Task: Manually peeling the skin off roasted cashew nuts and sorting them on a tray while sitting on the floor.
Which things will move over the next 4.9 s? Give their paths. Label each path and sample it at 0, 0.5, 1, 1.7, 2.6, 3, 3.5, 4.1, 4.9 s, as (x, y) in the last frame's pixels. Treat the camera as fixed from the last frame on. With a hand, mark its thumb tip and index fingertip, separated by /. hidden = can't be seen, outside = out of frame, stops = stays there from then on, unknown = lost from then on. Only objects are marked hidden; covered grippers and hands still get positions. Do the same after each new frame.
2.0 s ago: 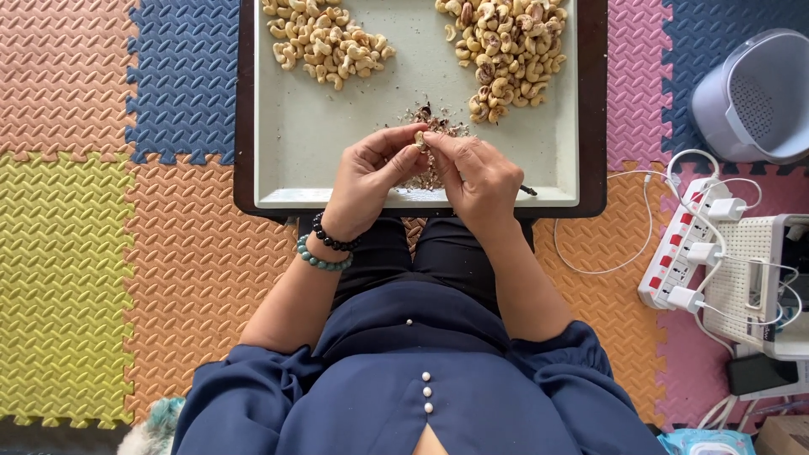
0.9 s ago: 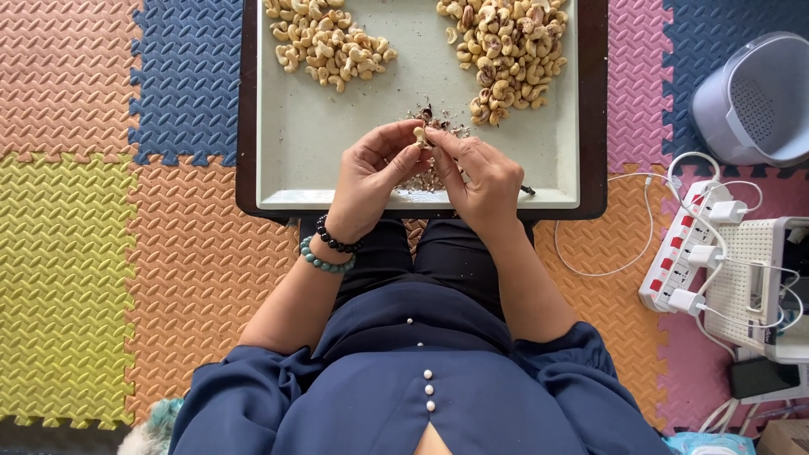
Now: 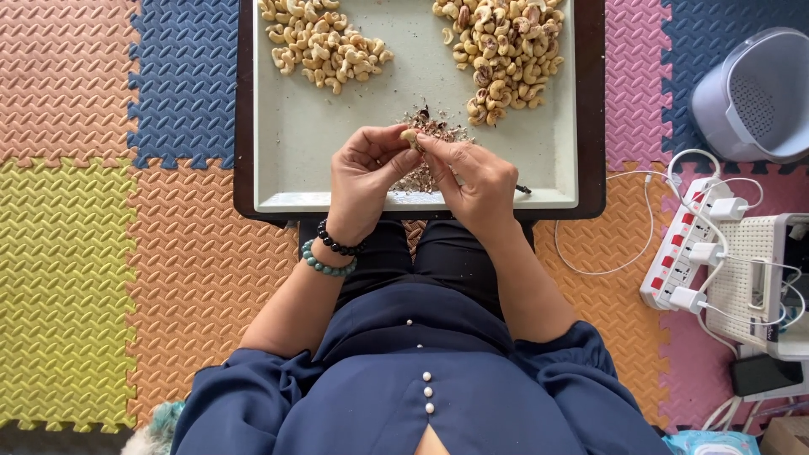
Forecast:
left hand: (415, 152)/(404, 127) (416, 152)/(407, 126) (416, 152)/(410, 127) (420, 154)/(413, 121) (416, 152)/(410, 124) (415, 156)/(406, 128) (420, 155)/(410, 128) (420, 153)/(420, 137) (421, 153)/(414, 134)

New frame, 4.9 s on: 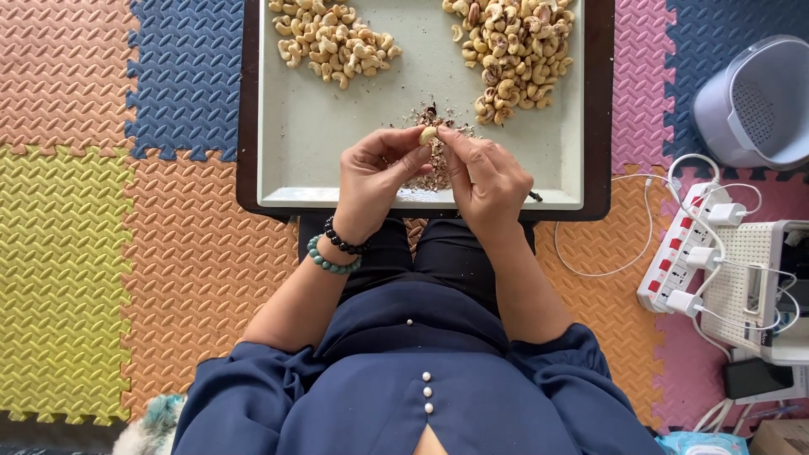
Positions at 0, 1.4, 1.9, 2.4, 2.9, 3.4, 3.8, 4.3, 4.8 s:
cashew nut: hidden (441, 120) (418, 130) (421, 133) (426, 131) (424, 139) (421, 141) (422, 133) (422, 140)
left hand: (427, 150)/(421, 131) (430, 126)/(433, 113) (414, 141)/(414, 118) (422, 148)/(415, 123) (428, 143)/(420, 123) (425, 151)/(415, 129) (424, 153)/(416, 135) (420, 139)/(417, 119) (423, 148)/(420, 132)
right hand: (448, 143)/(438, 131) (457, 139)/(448, 121) (437, 145)/(426, 132) (432, 143)/(424, 133) (443, 142)/(431, 130) (433, 151)/(426, 136) (431, 149)/(423, 138) (447, 142)/(437, 123) (434, 147)/(428, 130)

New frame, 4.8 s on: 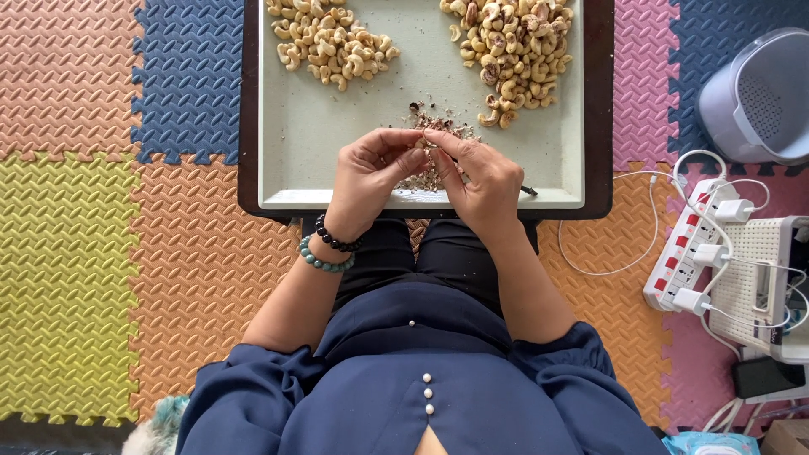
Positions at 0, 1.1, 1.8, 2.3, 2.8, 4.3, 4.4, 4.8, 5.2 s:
left hand: (421, 151)/(419, 134) (420, 150)/(416, 139) (412, 138)/(414, 125) (420, 151)/(420, 135) (417, 150)/(421, 131) (403, 143)/(408, 128) (403, 142)/(408, 129) (405, 143)/(411, 132) (408, 146)/(412, 138)
right hand: (432, 150)/(426, 133) (433, 148)/(425, 134) (439, 146)/(429, 132) (438, 143)/(431, 130) (434, 148)/(428, 138) (429, 153)/(419, 145) stops

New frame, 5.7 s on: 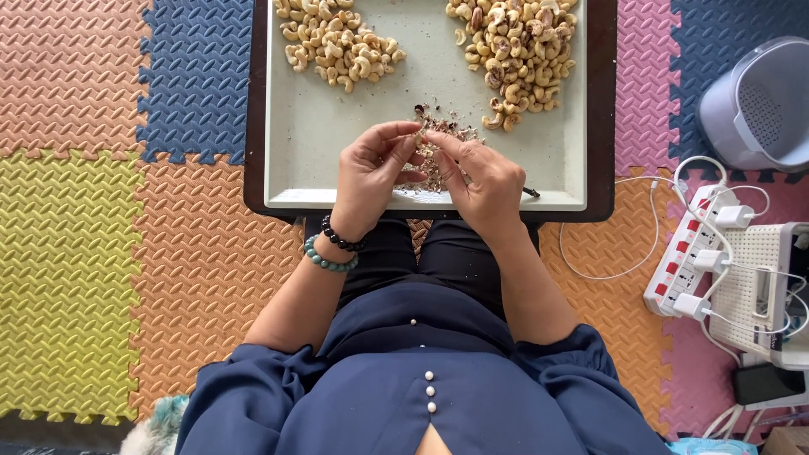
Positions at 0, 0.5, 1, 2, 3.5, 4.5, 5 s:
cashew nut: (418, 136) (416, 138) (418, 143) (427, 144) (397, 83) stops
cashew nut: (493, 123) (493, 123) (493, 123) (493, 123) (435, 125) (422, 133) (421, 130)
left hand: (409, 141)/(414, 124) (407, 140)/(417, 124) (411, 143)/(420, 131) (425, 156)/(421, 133) (425, 133)/(425, 113) (421, 139)/(417, 101) (412, 128)/(417, 110)
right hand: (438, 152)/(426, 138) (430, 153)/(424, 139) (435, 157)/(427, 146) (442, 153)/(435, 138) (449, 131)/(442, 112) (441, 143)/(431, 128) (433, 156)/(429, 144)

